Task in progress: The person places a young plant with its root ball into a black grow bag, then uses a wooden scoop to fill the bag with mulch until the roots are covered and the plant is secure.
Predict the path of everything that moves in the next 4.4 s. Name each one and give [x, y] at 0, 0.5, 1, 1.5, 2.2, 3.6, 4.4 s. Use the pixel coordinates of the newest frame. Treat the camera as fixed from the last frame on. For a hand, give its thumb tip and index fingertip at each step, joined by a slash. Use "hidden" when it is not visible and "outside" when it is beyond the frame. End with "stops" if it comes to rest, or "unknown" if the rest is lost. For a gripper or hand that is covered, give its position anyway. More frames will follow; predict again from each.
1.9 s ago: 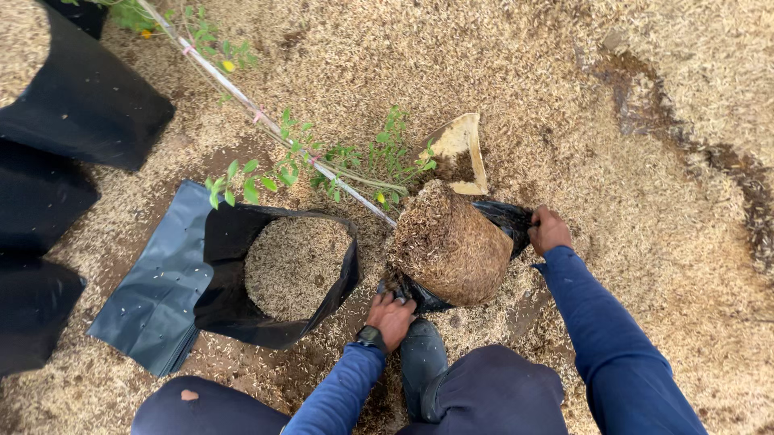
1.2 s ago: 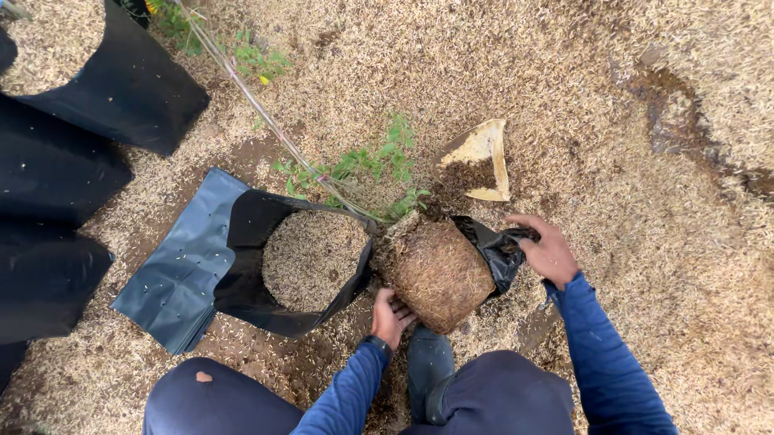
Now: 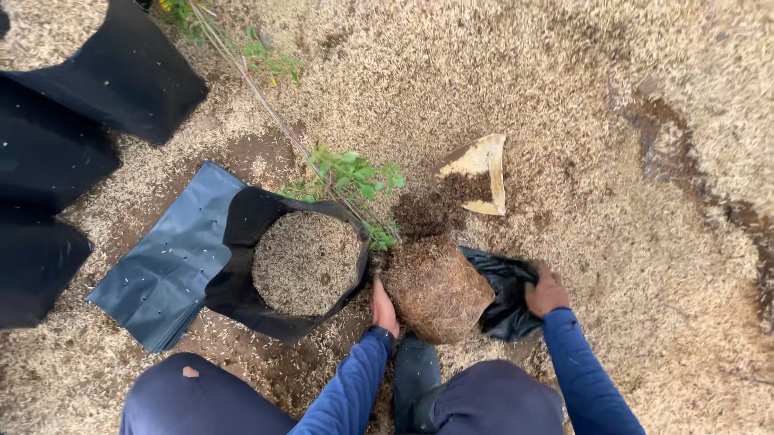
young staked plant with root ball: [393, 239] [402, 228] [409, 223] [410, 216] [414, 185] [416, 158] [414, 181]
open black grow bag: [294, 266] [294, 266] [294, 266] [294, 266] [294, 266] [294, 266] [289, 249]
crumpled black plastic bag: [508, 294] [503, 316] stops
left hand: [376, 272]/[380, 274] [388, 262]/[406, 256] [414, 244]/[407, 236] [425, 215]/[415, 217] [437, 192]/[406, 189] [436, 207]/[419, 186] [324, 296]/[325, 269]
right hand: [527, 281]/[541, 259] [490, 252]/[492, 248] [441, 235]/[456, 199] [437, 237]/[448, 201] [453, 229]/[468, 187] [397, 210]/[407, 153] [391, 189]/[393, 173]

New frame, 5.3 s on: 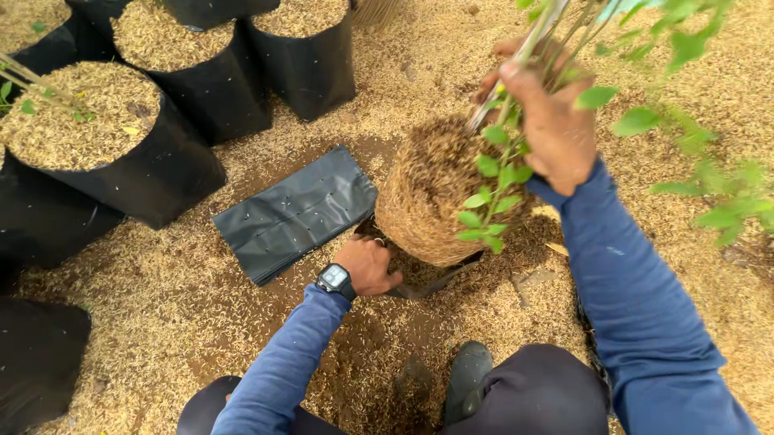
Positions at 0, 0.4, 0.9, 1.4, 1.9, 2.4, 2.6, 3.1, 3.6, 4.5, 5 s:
young staked plant with root ball: [502, 139] [481, 160] [428, 178] [420, 182] [438, 183] [423, 180] [430, 177] [426, 176] [411, 177] [412, 175] [417, 173]
open black grow bag: [417, 268] [404, 257] [435, 244] [429, 240] [434, 240] [422, 241] [425, 235] [432, 229] [432, 229] [432, 229] [419, 233]
crumpled black plastic bag: [589, 338] [589, 338] [589, 338] [589, 338] [589, 338] [589, 338] [589, 338] [589, 338] [630, 374] hidden hidden
pale tan scoop: [554, 242] [554, 242] [554, 242] [554, 242] [554, 242] [554, 242] [554, 242] [554, 242] [554, 242] [575, 215] [697, 251]
left hand: [399, 276]/[376, 263] [386, 260]/[375, 254] [392, 251]/[388, 235] [421, 220]/[401, 178] [429, 191]/[425, 179] [383, 220]/[388, 199] [413, 242]/[422, 185] [442, 198]/[427, 196] [419, 195]/[410, 180] [421, 204]/[418, 187] [360, 213]/[348, 190]
right hand: [513, 65]/[507, 54] [468, 136]/[469, 119] [404, 214]/[414, 193] [453, 293]/[449, 260] [412, 332]/[395, 295] [421, 288]/[395, 243] [425, 267]/[405, 209] [646, 181]/[633, 185] [583, 350]/[615, 332] [574, 229]/[597, 231] [682, 266]/[737, 252]

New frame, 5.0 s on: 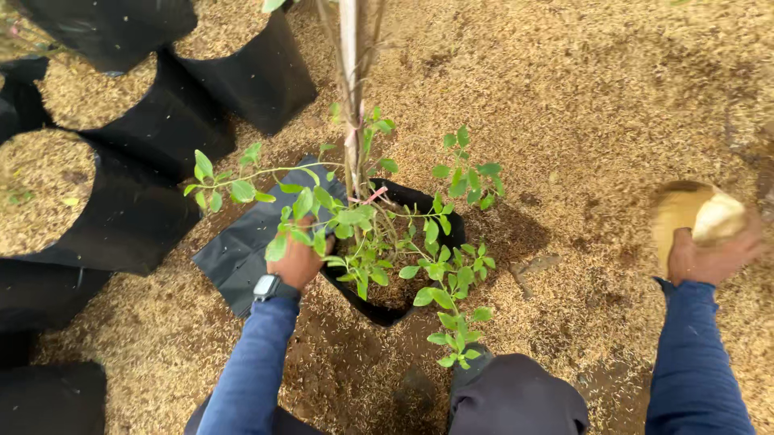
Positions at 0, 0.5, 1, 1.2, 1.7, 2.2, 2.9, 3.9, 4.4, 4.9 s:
pale tan scoop: [695, 224] [562, 152] [548, 220] [523, 322] [515, 181] [481, 172] [502, 114] [532, 211] [509, 275] [488, 202]
left hand: [329, 239]/[313, 218] [342, 273]/[350, 249] [361, 272]/[356, 266] [360, 274]/[356, 270] [352, 273]/[353, 263] [332, 214]/[324, 201] [335, 232]/[333, 216] [347, 280]/[337, 265] [341, 271]/[341, 260] [345, 272]/[338, 244]
right hand: [687, 234]/[745, 213] [550, 171]/[579, 142] [540, 227]/[581, 207] [528, 330]/[558, 330] [511, 192]/[517, 193] [509, 158]/[488, 155] [503, 139]/[523, 84] [515, 227]/[555, 195] [495, 274]/[509, 273] [501, 196]/[484, 188]

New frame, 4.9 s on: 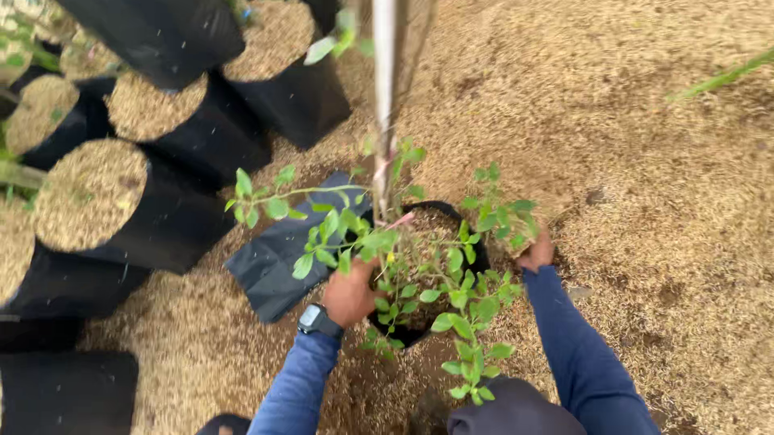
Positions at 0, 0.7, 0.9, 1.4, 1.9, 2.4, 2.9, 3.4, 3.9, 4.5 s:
open black grow bag: [421, 272] [417, 276] [413, 273] [413, 274] [411, 278] [418, 280] [418, 263] [433, 261] [430, 265] [431, 267]
pale tan scoop: [522, 224] [389, 211] [442, 148] [529, 205] [529, 205] [529, 205] [530, 181] [609, 170] [540, 175] [601, 174]
left hand: [378, 289]/[372, 261] [346, 229]/[347, 226] [352, 233]/[344, 223] [345, 270]/[340, 268] [357, 247]/[357, 227] [365, 239]/[362, 230] [395, 304]/[384, 249] [425, 297]/[406, 254] [420, 298]/[388, 247] [417, 307]/[431, 285]
right hand: [535, 218]/[518, 209] [420, 232]/[391, 171] [447, 186]/[434, 123] [473, 258]/[478, 247] [437, 233]/[424, 224] [428, 223]/[427, 221] [533, 191]/[543, 169] [651, 156]/[687, 141] [547, 208]/[552, 162] [587, 215]/[603, 173]

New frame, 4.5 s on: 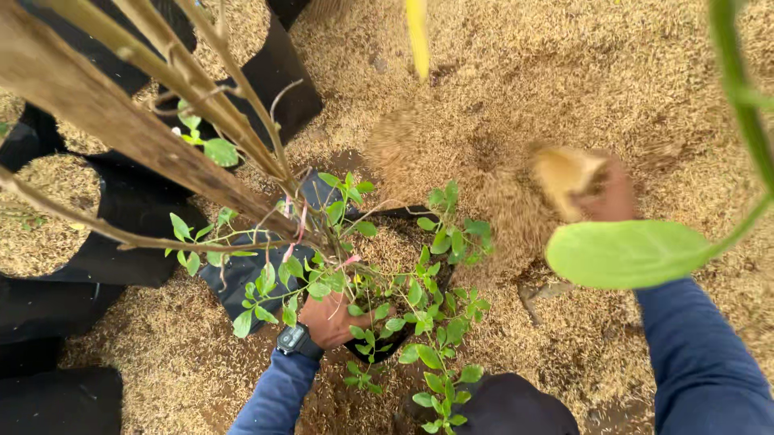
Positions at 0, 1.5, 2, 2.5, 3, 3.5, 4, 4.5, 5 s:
young staked plant with root ball: [336, 251] [343, 270] [328, 248] [333, 254] [331, 273] [341, 271] stops
open black grow bag: [389, 280] [358, 307] [358, 307] [358, 307] [358, 307] [389, 283] [391, 283] [385, 280] [383, 297]
pale tan scoop: [566, 179] [545, 270] [425, 316] [454, 230] [528, 268] [529, 205] [569, 173] [502, 268] [505, 272]
left hand: [378, 319]/[390, 297] [431, 360]/[443, 310] [403, 288]/[404, 247] [403, 308]/[395, 247] [417, 338]/[426, 269] [392, 386]/[373, 351] [394, 373]/[380, 357] [379, 361]/[372, 364] [319, 317]/[311, 304]
right hand: [554, 216]/[571, 172] [561, 262]/[545, 251] [450, 261]/[483, 229] [464, 223]/[495, 177] [469, 236]/[462, 230] [536, 207]/[564, 203] [580, 176]/[604, 152] [505, 265]/[521, 244] [515, 251]/[501, 245]

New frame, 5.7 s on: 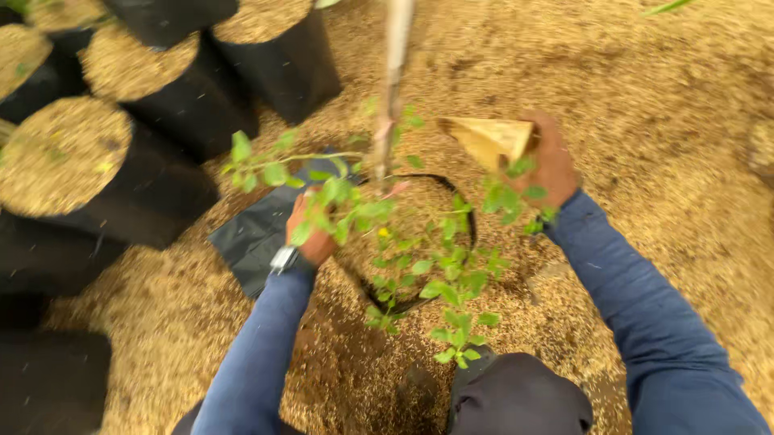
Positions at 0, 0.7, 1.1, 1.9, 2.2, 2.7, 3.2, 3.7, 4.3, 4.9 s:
open black grow bag: [405, 242] [419, 238] [395, 220] [407, 250] [410, 254] [412, 247] [415, 250] [391, 253] [404, 255] [406, 256]
pale tan scoop: [493, 140] [733, 98] [567, 134] [503, 156] [575, 162] [532, 225] [537, 271] [481, 289] [453, 317] [575, 364]
left hand: [341, 215]/[340, 198] [364, 264]/[361, 234] [356, 266]/[356, 242] [364, 273]/[358, 240] [358, 278]/[363, 243] [368, 270]/[358, 254] [405, 300]/[404, 288] [391, 242]/[397, 283] [389, 246]/[384, 262] [382, 271]/[388, 262]
right hand: [498, 161]/[519, 116] [662, 145]/[717, 119] [532, 186]/[536, 147] [488, 201]/[475, 166] [579, 182]/[597, 148] [517, 234]/[521, 200] [549, 260]/[535, 253] [522, 223]/[506, 215] [483, 236]/[500, 246] [568, 352]/[599, 337]

